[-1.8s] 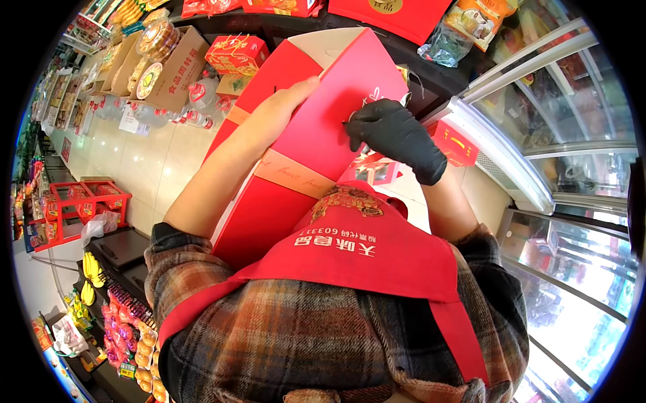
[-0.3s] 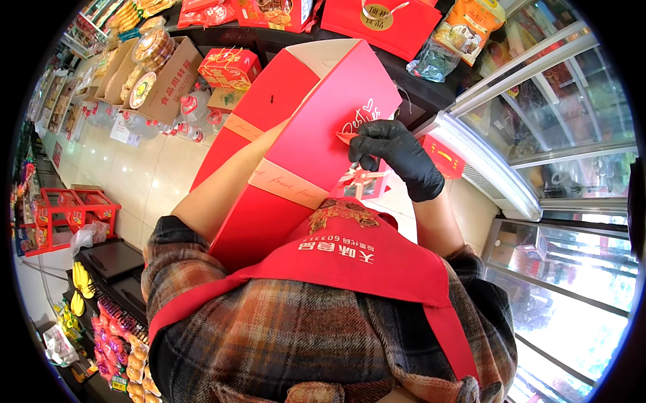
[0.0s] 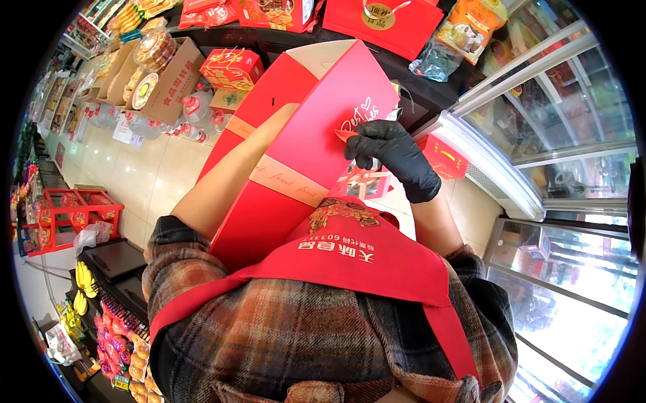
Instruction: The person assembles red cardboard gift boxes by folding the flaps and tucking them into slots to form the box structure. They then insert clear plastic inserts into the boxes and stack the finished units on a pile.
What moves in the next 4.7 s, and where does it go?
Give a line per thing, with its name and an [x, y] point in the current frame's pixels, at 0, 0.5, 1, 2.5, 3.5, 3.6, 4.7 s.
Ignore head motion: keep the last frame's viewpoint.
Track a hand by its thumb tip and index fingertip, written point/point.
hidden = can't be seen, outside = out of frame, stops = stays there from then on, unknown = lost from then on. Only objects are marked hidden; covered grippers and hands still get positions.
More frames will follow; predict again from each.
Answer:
red gift box base with gold stripe: [298, 151] [298, 151] [296, 149] [317, 155] [280, 156] [280, 157] [293, 166]
red ribbon handle: [345, 134] [347, 133] [345, 131] [351, 164] [281, 173] [281, 174] [301, 178]
right hand: [354, 142]/[352, 153] [364, 134]/[361, 146] [362, 132]/[359, 143] [369, 135]/[364, 122] [287, 179]/[285, 164] [291, 179]/[290, 168] [299, 179]/[303, 173]

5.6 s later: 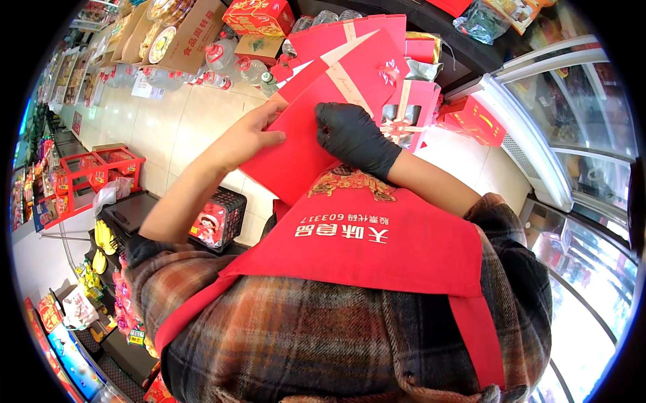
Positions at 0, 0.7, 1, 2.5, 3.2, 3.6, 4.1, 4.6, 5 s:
red gift box base with gold stripe: [318, 113] [297, 136] [297, 133] [307, 109] [309, 108] [314, 120] [335, 107] [336, 100] [333, 110]
red ribbon handle: [323, 129] [322, 132] [322, 133] hidden hidden hidden hidden [420, 97] hidden
left hand: [287, 133]/[299, 115] [288, 128]/[305, 132] [290, 128]/[304, 127] [296, 109]/[320, 118] [304, 118]/[323, 123] [297, 134]/[313, 133] [286, 159]/[299, 147] unknown
right hand: [320, 130]/[324, 124] [320, 133]/[320, 132] [327, 132]/[327, 130] [315, 119]/[318, 117] [311, 125]/[312, 124] [300, 149]/[305, 145] [311, 167]/[311, 157] [302, 155]/[289, 116] [294, 151]/[286, 113]

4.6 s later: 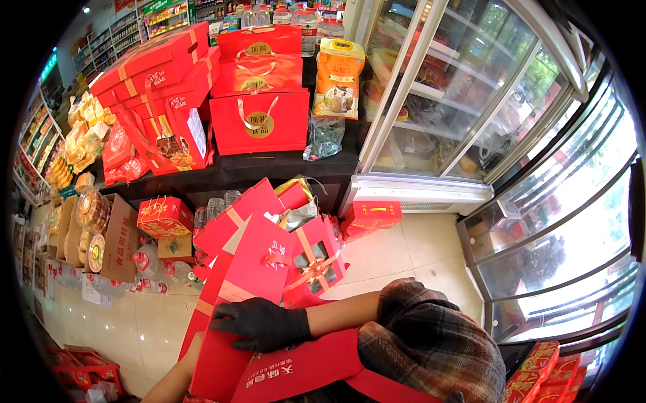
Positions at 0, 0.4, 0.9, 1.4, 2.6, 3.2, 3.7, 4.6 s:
red gift box base with gold stripe: [237, 302] [242, 306] [238, 306] [236, 306] [228, 325] [211, 321] [172, 315] [68, 326]
red ribbon handle: [288, 268] hidden hidden hidden [271, 326] [259, 337] [322, 279] hidden
right hand: [236, 346]/[215, 326] [232, 344]/[214, 320] [235, 345]/[219, 323] [231, 345]/[216, 324] [254, 333]/[261, 335] [237, 344]/[243, 342] [327, 271]/[314, 262] [195, 270]/[194, 271]

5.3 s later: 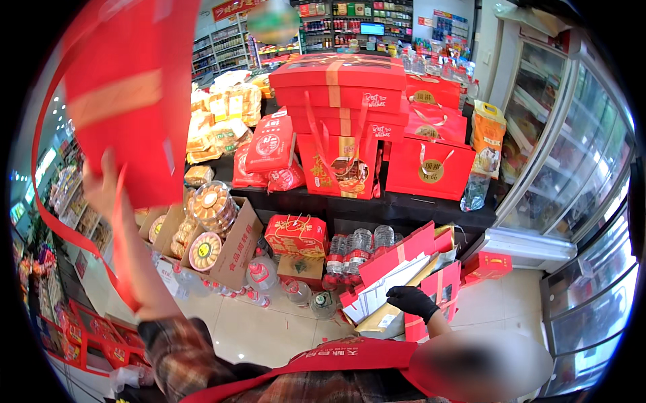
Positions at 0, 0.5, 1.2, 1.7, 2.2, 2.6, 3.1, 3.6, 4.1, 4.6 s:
red gift box base with gold stripe: [131, 91] [223, 74] [312, 76] [312, 76] [312, 76] [312, 76] [312, 76] [312, 76] [312, 76] hidden
red ribbon handle: [50, 217] [178, 148] [316, 118] stops
red box lid with window and printed bow: [394, 285] [394, 285] [394, 285] [394, 285] [394, 285] [395, 284] [403, 266] [407, 265] [342, 292] [286, 293]
right hand: [388, 301]/[389, 296] [394, 315]/[397, 313] [394, 286]/[393, 297] [391, 282]/[393, 294] [393, 278]/[391, 287] [394, 279]/[394, 288] [398, 264]/[397, 271] [424, 313]/[436, 308] [450, 376]/[465, 360] [318, 302]/[332, 271]

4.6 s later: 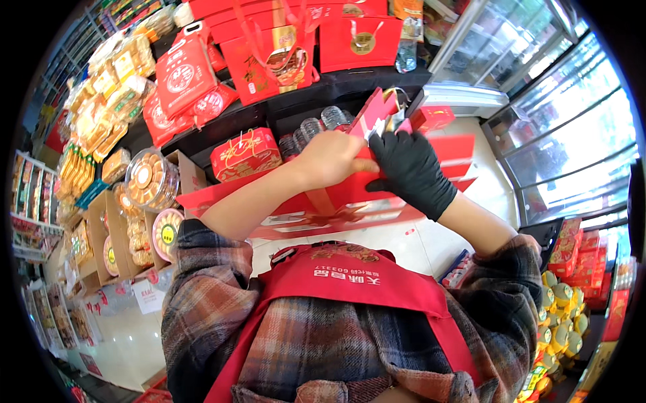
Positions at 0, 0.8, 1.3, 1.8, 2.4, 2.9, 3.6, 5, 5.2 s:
red box lid with window and printed bow: [338, 196] [323, 231] [329, 215] [320, 233] [311, 212] [341, 167] [281, 194] [324, 219] [319, 222]
left hand: [373, 172]/[360, 159] [293, 227]/[283, 230] [314, 211]/[292, 214] [253, 240]/[231, 249] [251, 221]/[263, 202] [209, 207]/[220, 181] [336, 168]/[334, 168] [306, 207]/[300, 206] [302, 210]/[293, 215]
right hand: [376, 186]/[380, 145] [354, 235]/[346, 221] [361, 210]/[382, 196] [384, 229]/[401, 228] [362, 180]/[359, 175] [447, 147]/[439, 143] [347, 174]/[359, 168] [345, 206]/[364, 201] [347, 223]/[369, 217]

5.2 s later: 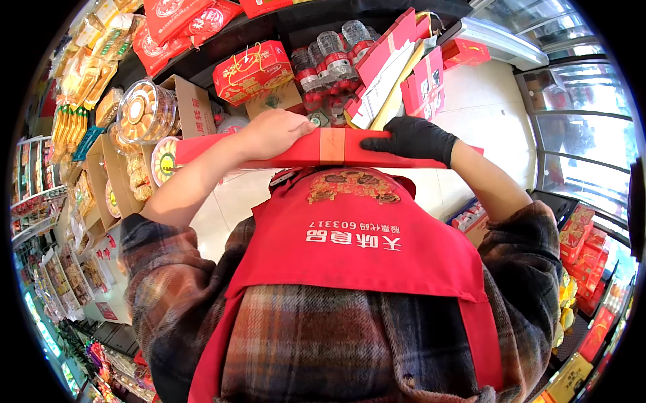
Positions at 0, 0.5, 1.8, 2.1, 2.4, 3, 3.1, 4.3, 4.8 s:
red box lid with window and printed bow: [331, 148] [340, 152] [382, 163] [355, 129] [376, 122] [361, 121] [360, 114] [338, 114] [323, 124]
left hand: [311, 132]/[299, 137] [307, 151]/[300, 149] [312, 161]/[322, 149] [231, 141]/[246, 115] [170, 127]/[183, 105] [173, 113]/[188, 94] [175, 113]/[191, 94] [211, 84]/[232, 73] [203, 121]/[222, 104]
right hand: [365, 152]/[392, 147] [378, 158]/[392, 148] [395, 147]/[402, 135] [519, 128]/[512, 86] [491, 215]/[521, 123] [490, 204]/[486, 133] [494, 194]/[486, 136] [413, 131]/[419, 100] [404, 117]/[397, 106]

